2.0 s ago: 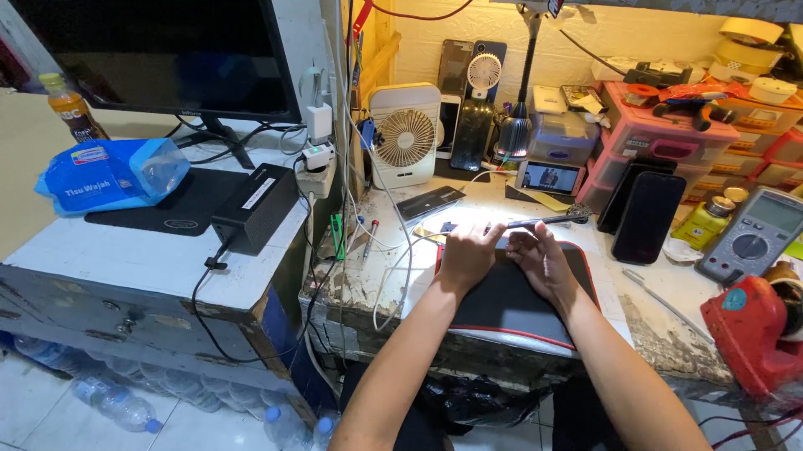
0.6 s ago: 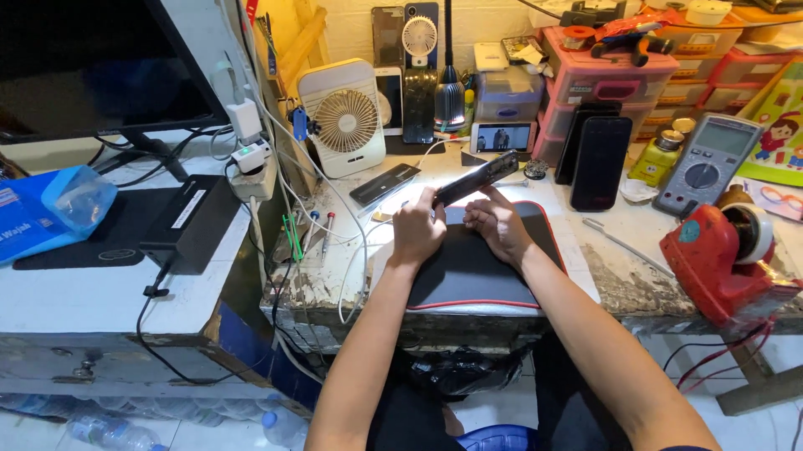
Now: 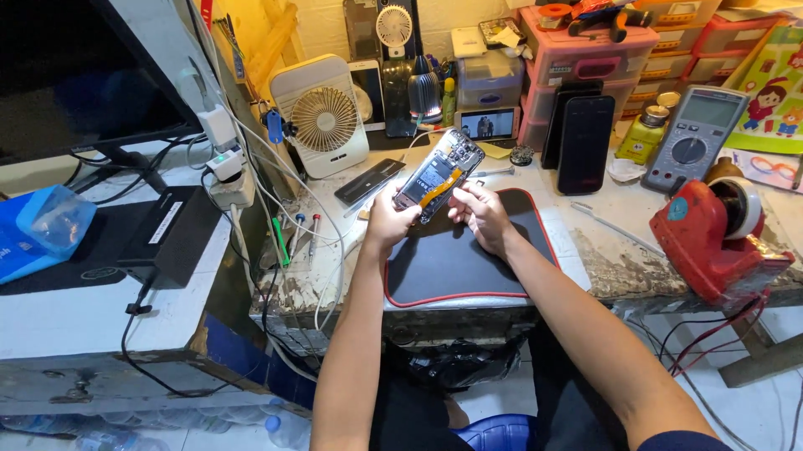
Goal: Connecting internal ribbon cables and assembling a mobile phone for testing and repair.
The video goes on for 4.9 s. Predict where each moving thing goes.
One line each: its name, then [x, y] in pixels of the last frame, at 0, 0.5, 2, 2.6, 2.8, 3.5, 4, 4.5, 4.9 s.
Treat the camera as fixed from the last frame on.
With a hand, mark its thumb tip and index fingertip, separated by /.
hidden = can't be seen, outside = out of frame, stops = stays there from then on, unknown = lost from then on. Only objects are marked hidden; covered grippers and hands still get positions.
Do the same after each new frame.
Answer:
opened phone with orange ribbon cable: [439, 174] [441, 178] [437, 179] [442, 174] [443, 175] [440, 177] [438, 174] [431, 175] [397, 174]
left hand: [420, 207]/[415, 185] [419, 208]/[414, 192] [417, 212]/[408, 190] [429, 216]/[410, 173] [430, 213]/[412, 172] [429, 213]/[410, 180] [427, 212]/[407, 179] [423, 211]/[403, 177] [400, 204]/[371, 177]
right hand: [455, 191]/[450, 187] [450, 198]/[450, 196] [449, 197]/[451, 197] [447, 194]/[450, 195] [447, 195]/[450, 196] [449, 198]/[452, 197] [456, 207]/[447, 196] stops

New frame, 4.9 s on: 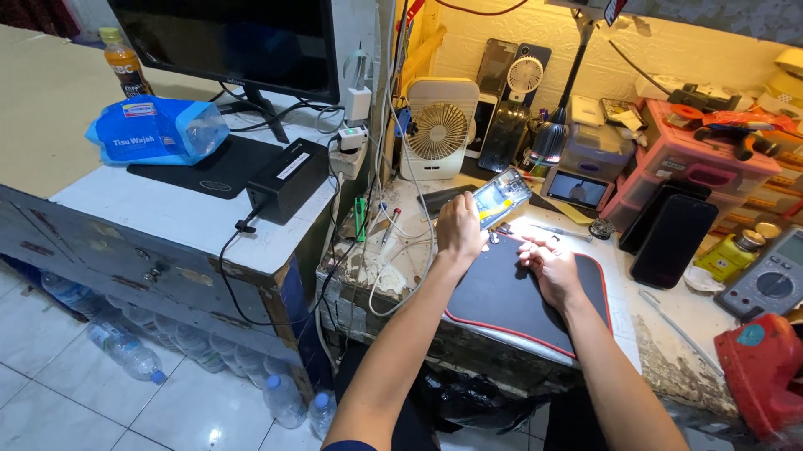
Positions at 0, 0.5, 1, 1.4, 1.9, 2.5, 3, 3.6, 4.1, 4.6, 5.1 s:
opened phone with orange ribbon cable: [496, 200] [466, 192] [461, 197] [459, 197] [454, 198] [449, 196] stops
left hand: [482, 228]/[467, 195] [462, 223]/[445, 200] [460, 226]/[442, 208] [459, 220]/[442, 208] [462, 221]/[440, 209] [468, 217]/[440, 207] [526, 251]/[516, 256] [524, 252]/[516, 260] [526, 252]/[517, 259] [526, 254]/[519, 259] [552, 271]/[540, 266]

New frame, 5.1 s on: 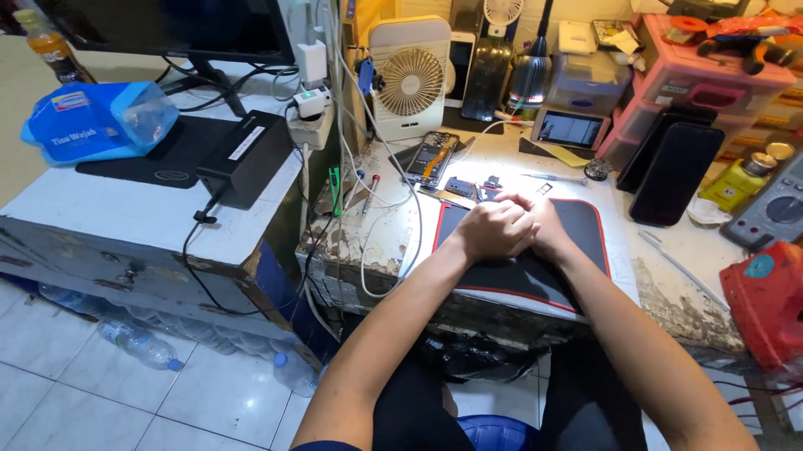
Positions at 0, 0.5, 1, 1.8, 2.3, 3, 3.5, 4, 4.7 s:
left hand: [536, 227]/[524, 223] [536, 228]/[519, 228] [527, 221]/[513, 223] [496, 201]/[485, 207] [486, 195]/[480, 198] [492, 194]/[479, 208] stops
right hand: [519, 202]/[501, 191] [523, 188]/[506, 180] [541, 227]/[525, 221] [511, 237]/[496, 231] [513, 249]/[501, 243] [523, 252]/[514, 246] [526, 260]/[519, 253] [532, 268]/[527, 261] [537, 278]/[537, 270]

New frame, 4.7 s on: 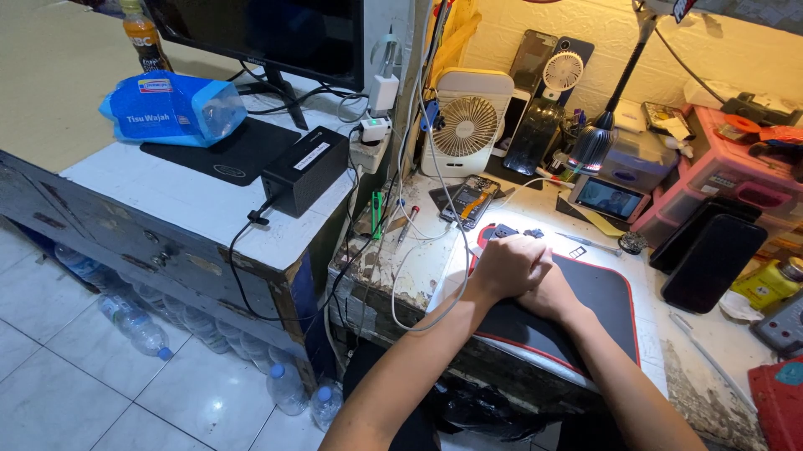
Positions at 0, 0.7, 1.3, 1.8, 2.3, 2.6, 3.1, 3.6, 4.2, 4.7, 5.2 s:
flat metal pry tool: [478, 242] [478, 242] [478, 242] [478, 242] [478, 242] [478, 242] [478, 242] [483, 251] [489, 261] stops
left hand: [547, 252]/[531, 263] [546, 254]/[530, 264] [546, 253]/[530, 264] [544, 254]/[529, 264] [544, 255]/[529, 265] [544, 253]/[529, 263] [548, 254]/[531, 263] [514, 230]/[510, 239] [449, 233]/[450, 224] [450, 217]/[456, 212] [445, 219]/[452, 219]
right hand: [574, 340]/[573, 331] [511, 284]/[516, 278] [510, 288]/[515, 281] [511, 288]/[515, 281] [510, 288]/[514, 282] [509, 288]/[514, 281] [516, 291]/[520, 281] [502, 280]/[511, 272] stops

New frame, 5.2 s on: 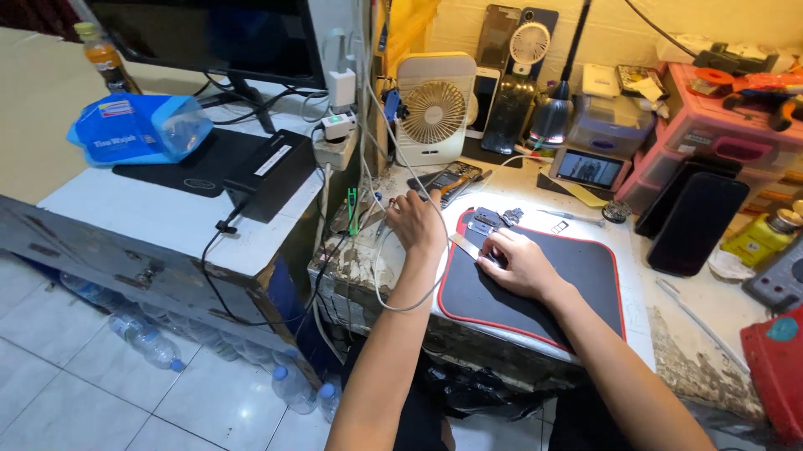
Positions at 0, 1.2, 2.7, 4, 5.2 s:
left hand: [417, 208]/[425, 207] [435, 203]/[436, 207] [494, 229]/[489, 230] [497, 248]/[489, 240] [491, 235]/[481, 238]
right hand: [480, 262]/[486, 254] [476, 263]/[483, 255] [482, 262]/[492, 257] [481, 264]/[495, 260] [497, 238]/[498, 241]

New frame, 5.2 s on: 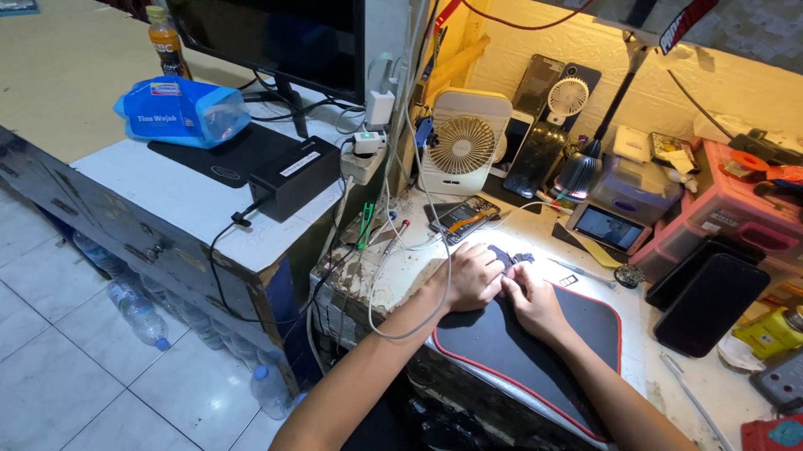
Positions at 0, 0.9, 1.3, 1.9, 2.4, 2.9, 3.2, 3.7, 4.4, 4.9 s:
flat metal pry tool: hidden [565, 253] [581, 252] [584, 262] [582, 265] [574, 268] [576, 268] [584, 265] [601, 264] [587, 266]
black phone motherboard cover: [501, 256] [501, 256] [501, 256] [501, 256] [497, 264] [498, 253] [495, 253] [495, 253] [487, 243] [484, 242]
left hand: [502, 276]/[491, 277] [500, 263]/[498, 269] [504, 348]/[507, 330] [515, 353]/[475, 316] [503, 281]/[482, 266] [501, 267]/[488, 246] [495, 296]/[504, 286] [506, 301]/[505, 299] [507, 265]/[504, 266] [503, 264]/[504, 262]
right hand: [506, 279]/[507, 283] [583, 270]/[587, 267] [599, 267]/[599, 266] [598, 275]/[601, 274] [595, 276]/[599, 276] [590, 278]/[592, 276] [594, 275]/[597, 275] [603, 274]/[605, 273] [622, 280]/[622, 279] [611, 277]/[609, 279]

